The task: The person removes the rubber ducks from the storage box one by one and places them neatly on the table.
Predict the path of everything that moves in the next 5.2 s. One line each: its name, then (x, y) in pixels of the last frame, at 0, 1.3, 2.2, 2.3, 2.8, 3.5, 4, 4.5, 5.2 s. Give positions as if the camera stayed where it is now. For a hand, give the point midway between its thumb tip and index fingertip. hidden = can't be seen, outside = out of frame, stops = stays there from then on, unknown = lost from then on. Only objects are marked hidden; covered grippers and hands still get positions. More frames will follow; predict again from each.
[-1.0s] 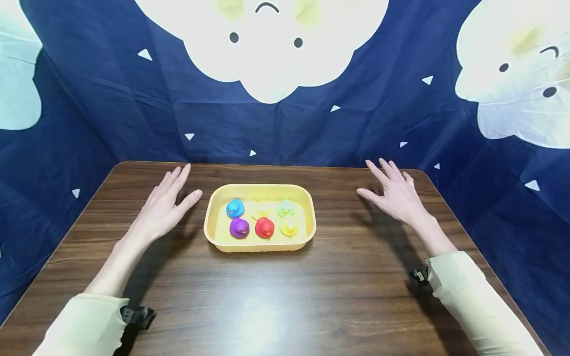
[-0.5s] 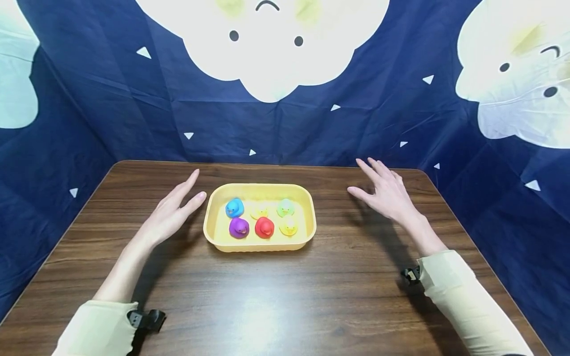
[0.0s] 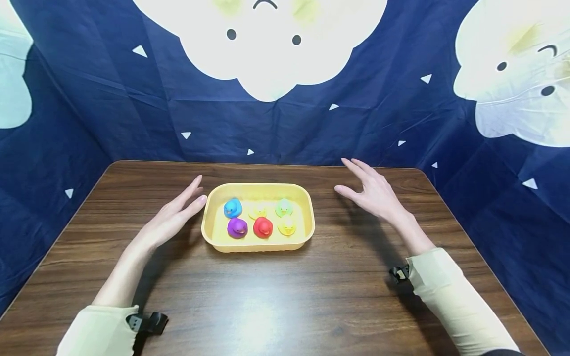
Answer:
left hand: (194, 186) (202, 202) stops
right hand: (333, 173) (288, 177) (270, 194) (269, 196) (269, 203) stops

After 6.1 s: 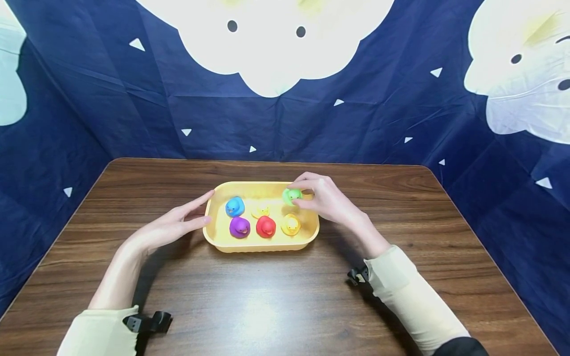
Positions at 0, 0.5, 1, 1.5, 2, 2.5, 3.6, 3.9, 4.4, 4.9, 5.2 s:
green rubber duck: (292, 196) (306, 192) (320, 193) (333, 194) (337, 198) (339, 203) stops
right hand: (281, 196) (296, 191) (312, 192) (326, 193) (330, 197) (331, 202) (328, 206) (327, 205) (327, 206) (328, 203) (330, 194)

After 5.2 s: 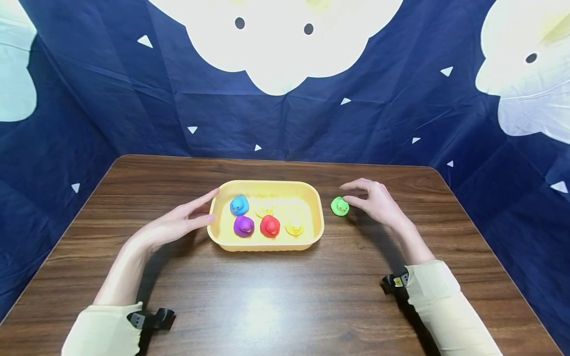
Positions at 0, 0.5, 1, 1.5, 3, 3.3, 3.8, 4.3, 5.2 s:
right hand: (335, 194) (332, 187) (318, 187) (305, 192) (286, 219) (285, 222) stops

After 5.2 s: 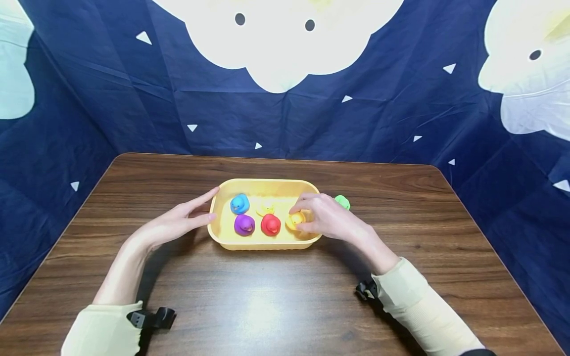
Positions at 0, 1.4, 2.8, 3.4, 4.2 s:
yellow rubber duck: (296, 222) (312, 200) (351, 192) (362, 194) (365, 197)
right hand: (286, 222) (299, 202) (343, 192) (355, 193) (360, 196)

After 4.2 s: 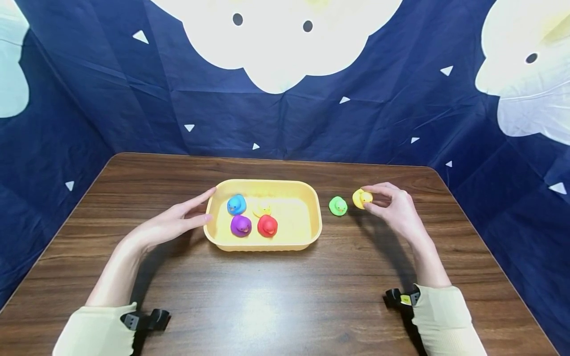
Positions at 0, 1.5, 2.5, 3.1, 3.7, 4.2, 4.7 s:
right hand: (357, 197) (354, 206) (351, 208) (351, 209) (353, 205) (353, 191) (341, 181)

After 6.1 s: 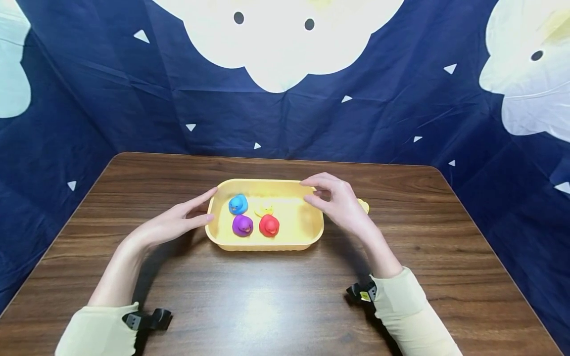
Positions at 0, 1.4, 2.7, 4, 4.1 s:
right hand: (295, 192) (262, 214) (260, 230) stops

